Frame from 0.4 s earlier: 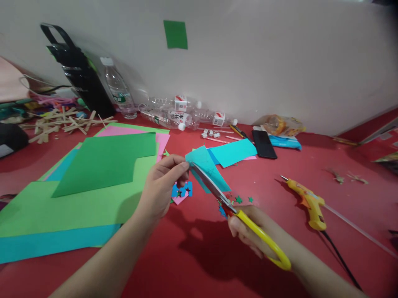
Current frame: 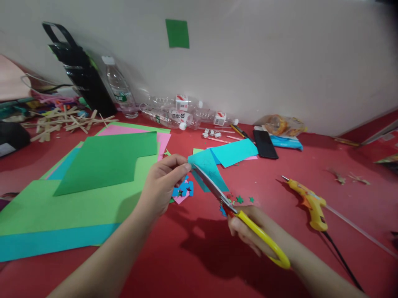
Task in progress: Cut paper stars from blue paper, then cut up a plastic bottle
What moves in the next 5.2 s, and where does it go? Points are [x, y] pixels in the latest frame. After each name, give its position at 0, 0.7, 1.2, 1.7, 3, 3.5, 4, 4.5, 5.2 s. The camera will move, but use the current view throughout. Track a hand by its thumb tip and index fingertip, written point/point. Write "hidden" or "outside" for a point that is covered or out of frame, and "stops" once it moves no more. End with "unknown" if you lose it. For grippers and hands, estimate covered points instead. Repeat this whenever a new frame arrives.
blue paper piece with star outlines: [206, 171] [206, 172] [206, 173] [216, 164] [217, 162] [218, 162] [215, 172] [215, 170] [196, 171]
left hand: [191, 166]/[187, 172] [190, 166]/[186, 172] [188, 163]/[186, 169] [192, 166]/[188, 171] [198, 170]/[192, 175] [197, 170]/[191, 174] [192, 169]/[187, 175] [199, 170]/[192, 174] [188, 160]/[187, 165]
right hand: [222, 220]/[238, 234] [219, 222]/[241, 232] [225, 219]/[240, 233] [231, 216]/[237, 235] [228, 215]/[233, 236] [224, 217]/[238, 233] [222, 217]/[234, 235] [221, 218]/[232, 236] [222, 221]/[230, 237]

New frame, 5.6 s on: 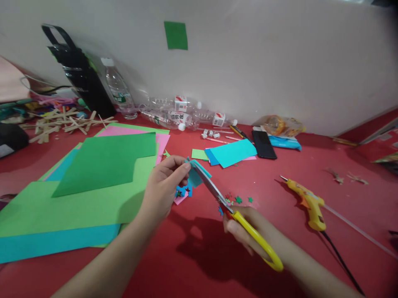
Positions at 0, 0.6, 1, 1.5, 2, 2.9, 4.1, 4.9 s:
right hand: [224, 221]/[232, 233] [225, 220]/[235, 233] [221, 220]/[236, 234] [225, 217]/[238, 234] [224, 217]/[239, 232] [224, 216]/[239, 232] [220, 217]/[236, 229] [232, 217]/[233, 235]

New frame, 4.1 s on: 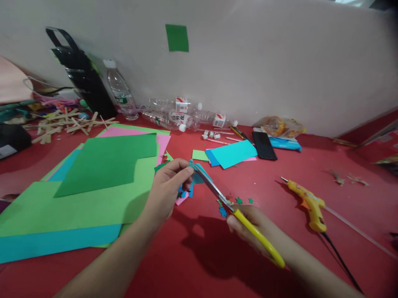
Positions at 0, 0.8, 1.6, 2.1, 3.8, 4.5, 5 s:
yellow-handled scissors: [235, 213] [237, 213] [235, 215] [235, 217] [248, 192] [263, 177] [251, 187]
blue paper piece with star outlines: [199, 174] [202, 177] [206, 178] [206, 179] [221, 197] [236, 181] [226, 196]
left hand: [193, 169]/[190, 173] [191, 168]/[189, 173] [194, 169]/[193, 174] [193, 169]/[192, 175] [212, 181]/[208, 186] [217, 197]/[219, 204] [228, 198]/[226, 195]
right hand: [221, 218]/[237, 230] [233, 218]/[233, 235] [228, 218]/[228, 235] [227, 221]/[231, 237] [227, 194]/[234, 202] [245, 184]/[254, 197] [234, 195]/[242, 204]

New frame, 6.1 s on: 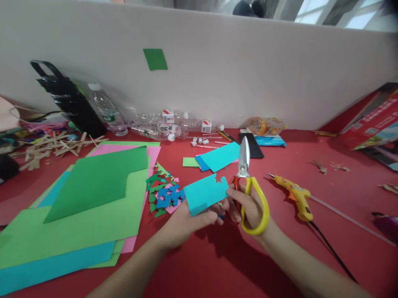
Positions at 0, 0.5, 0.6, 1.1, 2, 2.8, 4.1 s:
yellow-handled scissors: [248, 185] [240, 192] [236, 192] [227, 202] [222, 214] [220, 212] [222, 215]
blue paper piece with star outlines: [205, 194] [199, 201] [198, 200] [159, 179] [163, 182] [165, 181] [164, 185]
left hand: [219, 213]/[223, 208] [214, 206]/[216, 216] [212, 203]/[211, 217] [179, 175]/[181, 187] [186, 181]/[187, 196] [184, 181]/[186, 194] [185, 182]/[188, 199]
right hand: [226, 190]/[228, 204] [219, 197]/[224, 210] [216, 200]/[222, 215] [215, 212]/[226, 215] [211, 225]/[226, 229] [208, 225]/[224, 228] [213, 220]/[221, 234]

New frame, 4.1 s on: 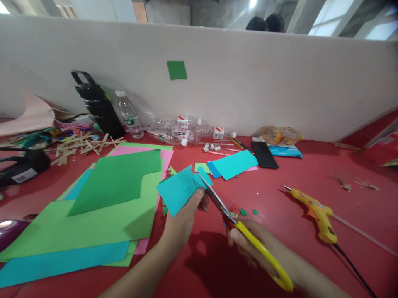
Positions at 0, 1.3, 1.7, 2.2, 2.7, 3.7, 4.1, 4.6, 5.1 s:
yellow-handled scissors: [238, 225] [238, 225] [237, 225] [236, 225] [241, 220] [250, 211] [247, 215] stops
blue paper piece with star outlines: [182, 189] [181, 188] [181, 188] [182, 189] [182, 189] [195, 183] [195, 194] [193, 197] [196, 197]
left hand: [202, 187]/[204, 205] [202, 187]/[205, 204] [202, 187]/[206, 202] [202, 188]/[206, 202] [201, 188]/[205, 201] [197, 184]/[189, 180] [202, 189]/[200, 186] [202, 188]/[197, 189] [202, 184]/[202, 182]

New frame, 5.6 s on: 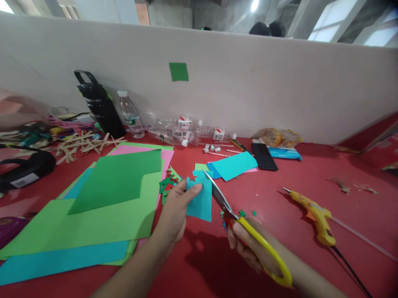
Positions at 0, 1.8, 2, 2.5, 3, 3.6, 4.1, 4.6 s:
yellow-handled scissors: [241, 220] [241, 220] [241, 220] [247, 211] [241, 217] [231, 229] [233, 229] [238, 228]
blue paper piece with star outlines: [200, 195] [199, 194] [199, 194] [202, 177] [196, 176] [174, 184] [176, 178] [178, 171]
left hand: [203, 183]/[202, 181] [204, 184]/[203, 184] [204, 183]/[202, 183] [203, 186]/[201, 189] [216, 203]/[211, 193] [197, 183]/[199, 193] [198, 181]/[197, 186] [196, 182]/[191, 195]
right hand: [231, 220]/[233, 245] [225, 223]/[238, 241] [227, 221]/[239, 240] [238, 210]/[239, 232] [231, 216]/[230, 240] [218, 231]/[231, 250] [221, 230]/[228, 248] [229, 235]/[236, 248]

